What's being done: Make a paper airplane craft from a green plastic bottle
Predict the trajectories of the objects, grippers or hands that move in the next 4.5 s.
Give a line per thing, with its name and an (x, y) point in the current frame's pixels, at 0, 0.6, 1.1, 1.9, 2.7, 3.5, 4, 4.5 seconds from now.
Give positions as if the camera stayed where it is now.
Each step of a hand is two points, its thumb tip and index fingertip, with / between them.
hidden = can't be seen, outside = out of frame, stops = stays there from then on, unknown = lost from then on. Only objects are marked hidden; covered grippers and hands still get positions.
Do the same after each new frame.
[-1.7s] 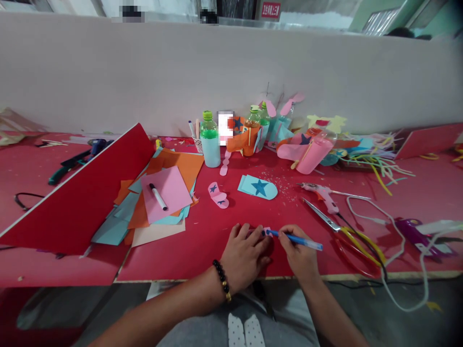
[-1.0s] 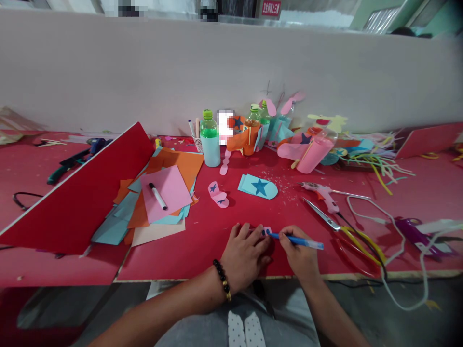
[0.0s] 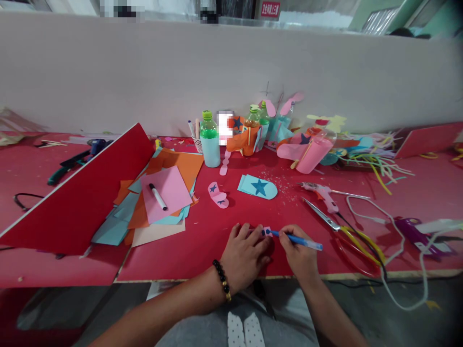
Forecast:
blue marker pen: (297, 239) (295, 240) (295, 239) (293, 236) (289, 230) stops
pink paper strip with blue dots: (265, 231) (266, 231) (266, 231) (252, 234) stops
right hand: (282, 231)/(281, 235) (280, 231)/(279, 234) (281, 231)/(279, 234) (295, 229)/(285, 218) (300, 233)/(297, 221) (291, 237)/(293, 222) (296, 237)/(297, 227) (296, 236)/(296, 227)

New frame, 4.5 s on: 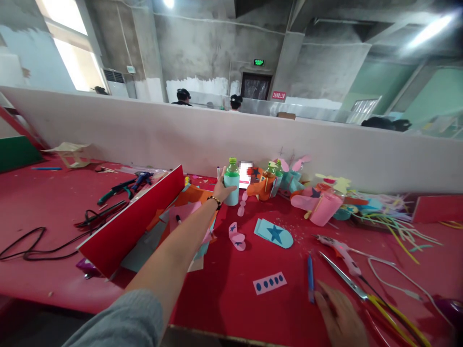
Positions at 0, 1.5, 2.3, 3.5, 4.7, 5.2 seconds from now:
green plastic bottle wrapped in light blue paper: hidden (252, 297) (251, 295) (266, 306) (275, 318) (275, 318)
light blue paper wing with star: (275, 233) (275, 233) (271, 233) (308, 272) (268, 233) (250, 226)
right hand: (318, 297)/(317, 286) (288, 244)/(292, 238) (280, 237)/(283, 233) (320, 277)/(320, 264) unknown

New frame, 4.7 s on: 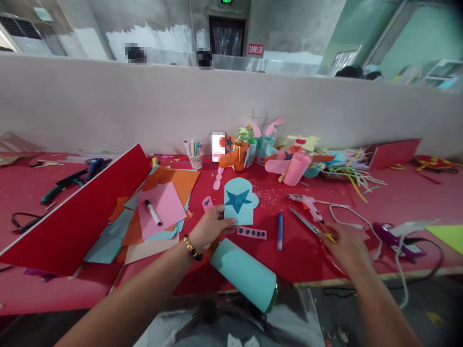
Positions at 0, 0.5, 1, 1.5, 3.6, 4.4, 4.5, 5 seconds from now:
green plastic bottle wrapped in light blue paper: (245, 275) (245, 275) (210, 250) (197, 210) stops
light blue paper wing with star: (238, 201) (221, 198) (176, 176) (180, 179) (208, 173) (205, 173) (201, 174) (200, 174)
folded pink paper tail piece with stars: (208, 203) (208, 203) (208, 203) (226, 183) hidden hidden hidden hidden
pink hot glue gun: (307, 204) (307, 204) (307, 204) (307, 204) hidden (240, 201) (240, 200) (232, 202)
left hand: (242, 219)/(238, 216) (223, 213)/(221, 212) (183, 191)/(181, 188) (185, 193)/(186, 190) (212, 184)/(212, 184) (208, 184)/(204, 189) (208, 184)/(204, 188) (210, 185)/(208, 182)

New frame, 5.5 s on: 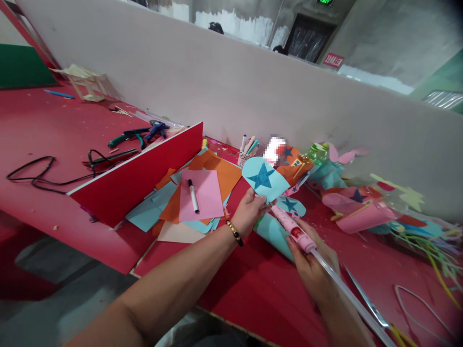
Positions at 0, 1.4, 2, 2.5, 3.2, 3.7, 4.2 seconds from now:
light blue paper wing with star: (263, 178) (267, 179) (267, 178) (267, 178) (267, 180) (273, 181) (282, 181)
pink hot glue gun: (294, 229) (316, 218) (312, 219) (293, 231) (321, 215) (379, 247) hidden
right hand: (291, 238)/(295, 217) (308, 225)/(314, 207) (306, 227)/(313, 208) (291, 239)/(295, 215) (312, 222)/(317, 208) (358, 248)/(365, 255) unknown

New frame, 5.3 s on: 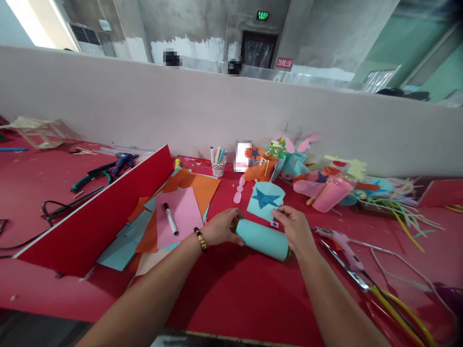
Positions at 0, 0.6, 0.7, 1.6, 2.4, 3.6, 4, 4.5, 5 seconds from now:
light blue paper wing with star: (265, 200) (257, 209) (256, 209) (257, 211) (258, 209) (258, 209) (258, 207) stops
left hand: (246, 247)/(243, 220) (246, 244)/(244, 217) (246, 244)/(244, 219) (246, 244)/(245, 221) (247, 243)/(244, 222) (246, 245)/(242, 225) (245, 245)/(242, 223) (244, 218)/(240, 222) (240, 218)/(239, 217)
right hand: (272, 210)/(276, 215) (265, 214)/(267, 218) (265, 215)/(267, 220) (264, 218)/(272, 224) (264, 218)/(272, 223) (262, 217)/(266, 222) (267, 213)/(270, 214) (262, 221)/(268, 215) (263, 221)/(261, 223)

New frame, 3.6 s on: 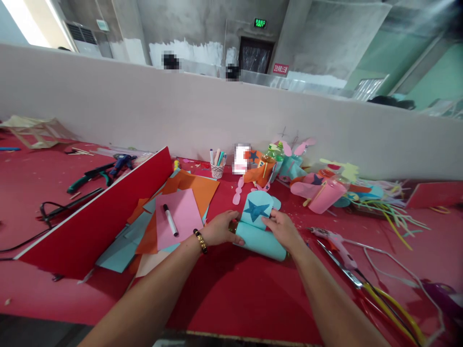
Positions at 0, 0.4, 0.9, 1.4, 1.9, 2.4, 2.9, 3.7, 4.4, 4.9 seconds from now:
green plastic bottle wrapped in light blue paper: (260, 242) (261, 241) (259, 242) (255, 242) (251, 241) (250, 241) (254, 242) (259, 237) (252, 223) (252, 223)
light blue paper wing with star: (257, 210) (256, 208) (255, 207) (255, 207) (250, 216) (252, 221) (252, 219) (252, 213) (251, 206) (251, 206)
light blue paper wing with star: (275, 203) (275, 203) (275, 203) (275, 203) (275, 203) (275, 203) (275, 203) (269, 194) (327, 278) (286, 270)
left hand: (246, 246)/(242, 225) (245, 245)/(242, 224) (244, 219)/(239, 223) (239, 219)/(239, 218) (239, 220)/(242, 219) (239, 223)/(245, 223) (240, 221)/(245, 222) (241, 218)/(243, 216) (269, 228)/(266, 233) (267, 237)/(258, 238)
right hand: (261, 218)/(265, 222) (266, 214)/(268, 214) (261, 222)/(267, 216) (262, 222)/(260, 224) (254, 232)/(251, 226) (251, 236)/(252, 234) (261, 226)/(259, 218) (280, 195)/(279, 195) (319, 252)/(315, 252) unknown

